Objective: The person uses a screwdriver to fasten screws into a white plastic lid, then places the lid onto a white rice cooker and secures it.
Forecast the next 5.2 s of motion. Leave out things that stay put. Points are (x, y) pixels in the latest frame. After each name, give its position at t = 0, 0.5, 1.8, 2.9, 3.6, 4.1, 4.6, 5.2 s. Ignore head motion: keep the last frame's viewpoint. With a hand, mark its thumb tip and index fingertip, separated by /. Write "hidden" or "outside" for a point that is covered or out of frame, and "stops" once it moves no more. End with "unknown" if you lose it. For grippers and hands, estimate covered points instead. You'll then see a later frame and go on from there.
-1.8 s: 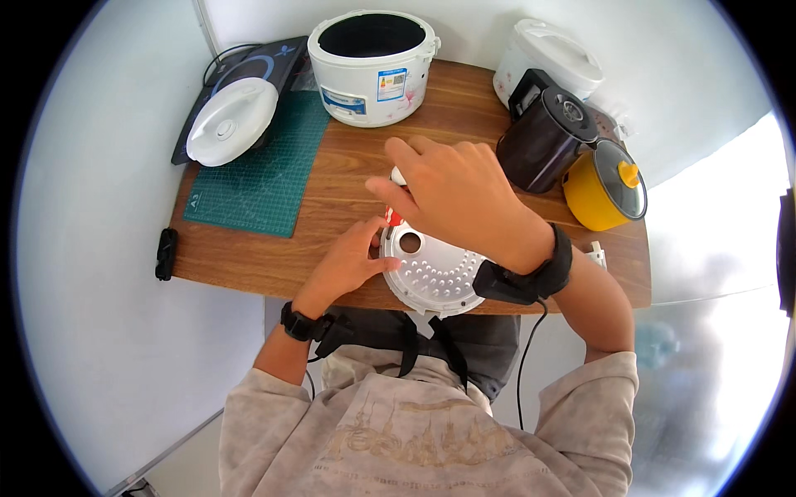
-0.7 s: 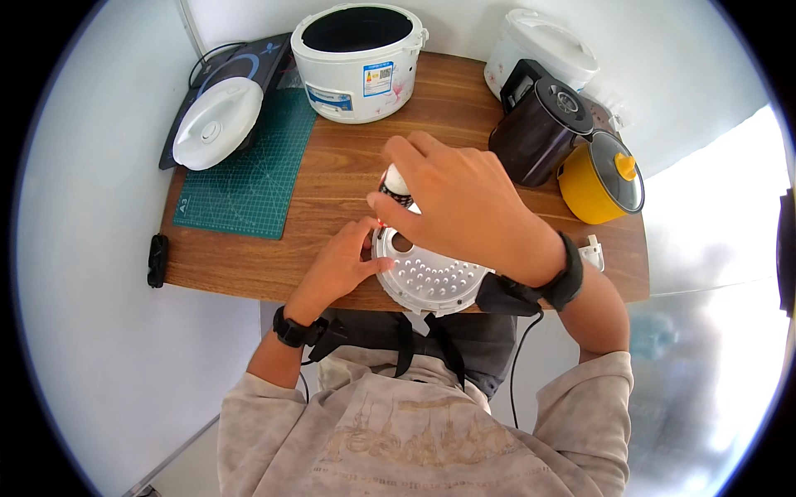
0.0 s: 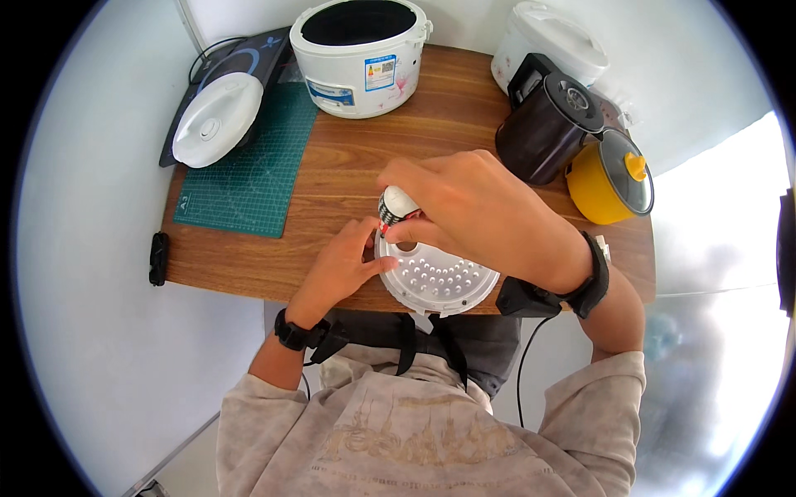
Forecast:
red and white screwdriver: (393, 211) (400, 220) (572, 230) stops
round dimpled inner lid plate: (437, 265) (433, 270) (445, 253) (439, 251) (431, 239) (474, 233) (490, 251) (515, 244)
white outer lid with handle: (216, 119) (216, 119) (216, 119) (216, 119) (216, 119) (216, 118) (220, 122) (324, 216)
left hand: (396, 265)/(384, 234) (394, 265)/(385, 239) (394, 258)/(388, 228) (384, 242)/(380, 216) (378, 238)/(376, 201) (217, 125)/(216, 108) (202, 115)/(202, 104) (302, 266)/(315, 220)
right hand: (394, 240)/(401, 194) (373, 228)/(405, 190) (577, 252)/(592, 250) (569, 256)/(579, 248) (482, 250)/(489, 225) (525, 267)/(533, 237) (545, 292)/(543, 267) (557, 304)/(571, 293)

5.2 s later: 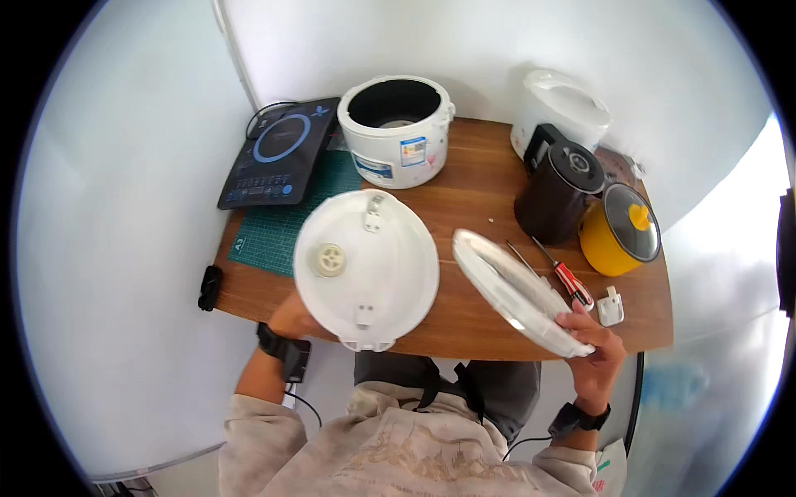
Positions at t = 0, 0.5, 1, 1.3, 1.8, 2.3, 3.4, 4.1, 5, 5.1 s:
round dimpled inner lid plate: (520, 294) (453, 298) (498, 286) (498, 281) (496, 283) (446, 295) (443, 276) (441, 281) (438, 290) (436, 290)
white outer lid with handle: (366, 268) (437, 224) (430, 294) (434, 292) (436, 295) (441, 295) (430, 347) (429, 351) (437, 295) (435, 296)
left hand: (345, 306)/(357, 271) (412, 296)/(430, 281) (415, 299)/(429, 285) (419, 301)/(423, 277) (378, 281)/(390, 273) (373, 266)/(387, 260) (385, 272)/(382, 258) (384, 265)/(379, 261) (380, 278)/(374, 268) (381, 278)/(373, 267)
right hand: (556, 345)/(569, 335) (504, 337)/(502, 332) (542, 331)/(543, 319) (542, 327)/(542, 315) (538, 328)/(537, 316) (484, 341)/(480, 329) (502, 314)/(495, 280) (502, 313)/(492, 282) (499, 316)/(486, 294) (499, 316)/(486, 294)

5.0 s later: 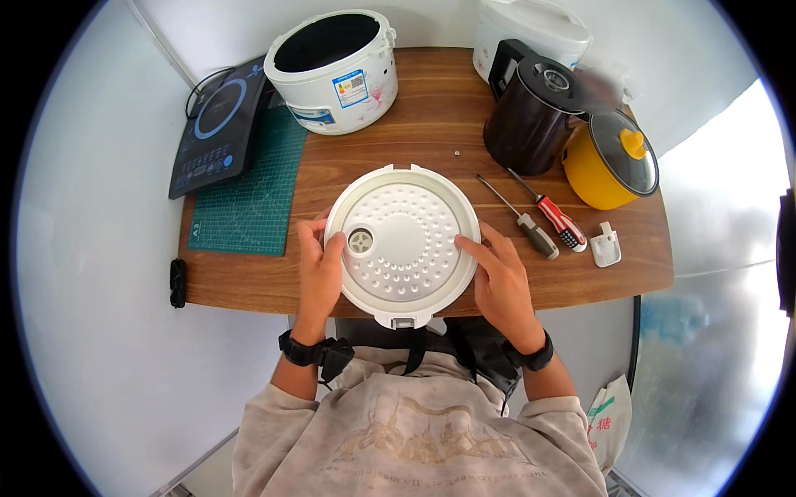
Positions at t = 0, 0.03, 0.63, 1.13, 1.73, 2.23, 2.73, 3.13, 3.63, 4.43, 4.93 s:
round dimpled inner lid plate: (402, 242) (399, 243) (400, 246) (401, 247) (401, 248) (403, 251) (417, 276) (422, 285) (419, 296) (428, 287) (403, 248)
white outer lid with handle: (402, 248) (399, 249) (400, 250) (401, 252) (401, 251) (403, 246) (418, 217) (424, 228) (421, 247) (431, 225) (403, 248)
left hand: (337, 238)/(328, 228) (337, 238)/(328, 227) (334, 241)/(327, 219) (337, 235)/(333, 211) (327, 229)/(340, 213) (322, 236)/(333, 213) (344, 255)/(349, 231) (346, 268)/(347, 238) (352, 281)/(348, 250) (359, 254)/(362, 231) (315, 217)/(335, 212)
right hand: (477, 265)/(458, 241) (477, 265)/(458, 242) (479, 265)/(459, 242) (463, 248)/(461, 231) (466, 251)/(466, 223) (470, 260)/(474, 228) (478, 241)/(473, 222) (479, 250)/(485, 235) (493, 271)/(486, 245) (481, 244)/(484, 236) (449, 286)/(463, 238)

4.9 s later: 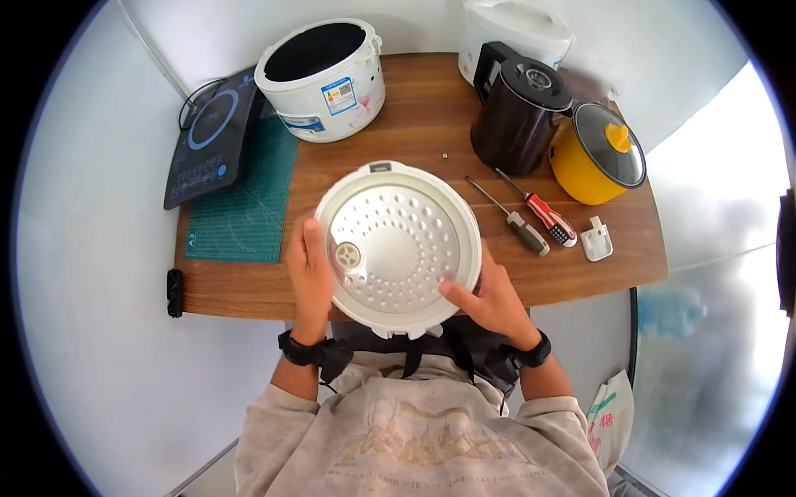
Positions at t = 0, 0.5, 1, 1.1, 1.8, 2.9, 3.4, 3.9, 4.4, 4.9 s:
round dimpled inner lid plate: (396, 248) (398, 233) (389, 221) (396, 220) (406, 316) (425, 302) (422, 286) (407, 230) (409, 227) (366, 251)
white outer lid with handle: (396, 248) (398, 236) (389, 223) (396, 223) (408, 267) (426, 240) (427, 214) (407, 230) (409, 227) (366, 247)
left hand: (309, 221)/(328, 216) (320, 208)/(335, 215) (308, 220)/(323, 213) (309, 228)/(322, 220) (390, 289)/(388, 244) (384, 254)/(388, 232) (349, 239)/(363, 215) (337, 247)/(344, 236) (338, 255)/(343, 233) (305, 288)/(300, 249)
right hand: (442, 284)/(454, 237) (443, 262)/(446, 240) (430, 285)/(431, 267) (445, 280)/(443, 261) (443, 297)/(436, 269) (450, 256)/(451, 227) (478, 237)/(478, 230) (481, 231)/(466, 233) (480, 240)/(464, 249) (434, 271)/(423, 264)

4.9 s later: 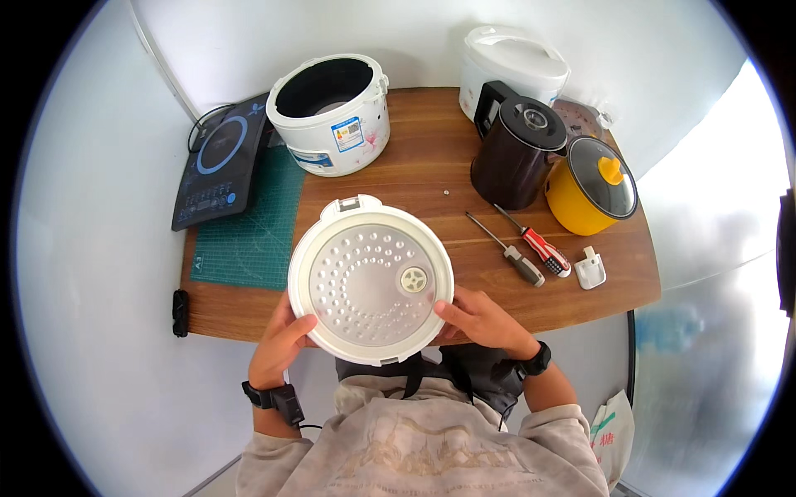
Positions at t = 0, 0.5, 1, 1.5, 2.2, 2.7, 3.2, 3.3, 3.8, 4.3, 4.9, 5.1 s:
round dimpled inner lid plate: (371, 283) (299, 283) (304, 298) hidden hidden (495, 182) hidden hidden hidden hidden hidden hidden
white outer lid with handle: (371, 280) (299, 281) (300, 265) (336, 291) (395, 299) (530, 179) (518, 144) (514, 117) (373, 95) (375, 113) (373, 120) (375, 121)
open white rice cooker body: (330, 114) (330, 114) (330, 114) (330, 114) (330, 114) (330, 114) (334, 122) (340, 130) (374, 190) (371, 200) stops
left hand: (313, 316)/(307, 279) (243, 315)/(240, 277) (251, 332)/(242, 289) (301, 352)/(280, 323) (351, 326)/(402, 287) (275, 101)/(261, 113) (295, 120)/(293, 117) (297, 126)/(296, 122) (298, 127)/(322, 137) (291, 118)/(320, 126) (292, 119)/(316, 125) (281, 117)/(312, 126)
right hand: (435, 302)/(425, 295) (429, 329)/(418, 302) (443, 287)/(433, 257) (444, 203)/(412, 212) (400, 271)/(396, 250) (521, 182)/(523, 161) (536, 155)/(549, 137) (532, 129)/(541, 113) (365, 74)/(404, 66) (361, 93)/(394, 81) (363, 103)/(391, 87) (360, 106)/(389, 89)

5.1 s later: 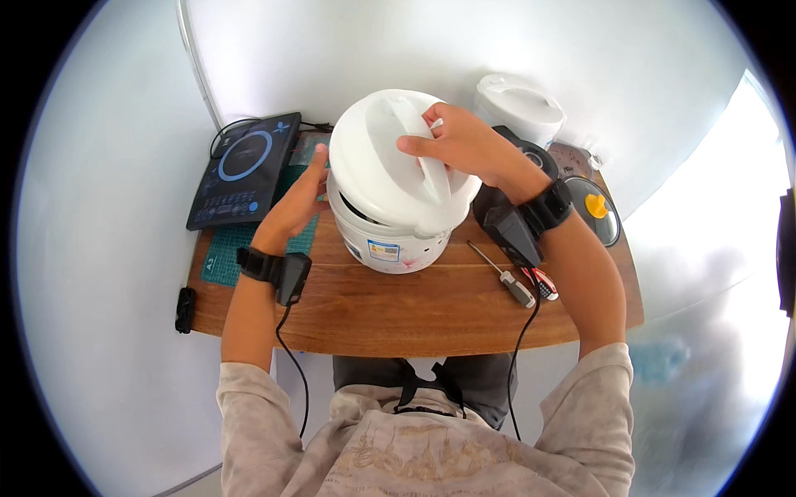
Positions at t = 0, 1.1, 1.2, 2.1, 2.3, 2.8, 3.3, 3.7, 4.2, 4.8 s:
round dimpled inner lid plate: hidden hidden hidden (563, 198) (565, 203) (563, 207) (558, 212) (559, 212) (504, 169) hidden
white outer lid with handle: (403, 160) (423, 142) (427, 141) (561, 202) (564, 207) (561, 211) (556, 216) (557, 216) (540, 179) (388, 171)
open white rice cooker body: (391, 229) (391, 229) (391, 225) (377, 220) (377, 222) (379, 221) (378, 222) (378, 221) (378, 223) (375, 249)
left hand: (320, 145)/(340, 154) (346, 167)/(345, 153) (345, 184)/(344, 152) (334, 233)/(314, 211) (335, 236)/(314, 214) (335, 238)/(315, 216) (332, 242)/(314, 215) (333, 243)/(314, 216) (344, 239)/(316, 217) (311, 227)/(313, 211)
right hand: (395, 148)/(415, 133) (446, 142)/(450, 127) (458, 151)/(460, 133) (551, 231)/(538, 209) (551, 235)/(535, 212) (555, 242)/(535, 216) (512, 246)/(522, 223) (506, 247)/(511, 231) (498, 183)/(495, 178) (416, 159)/(417, 148)

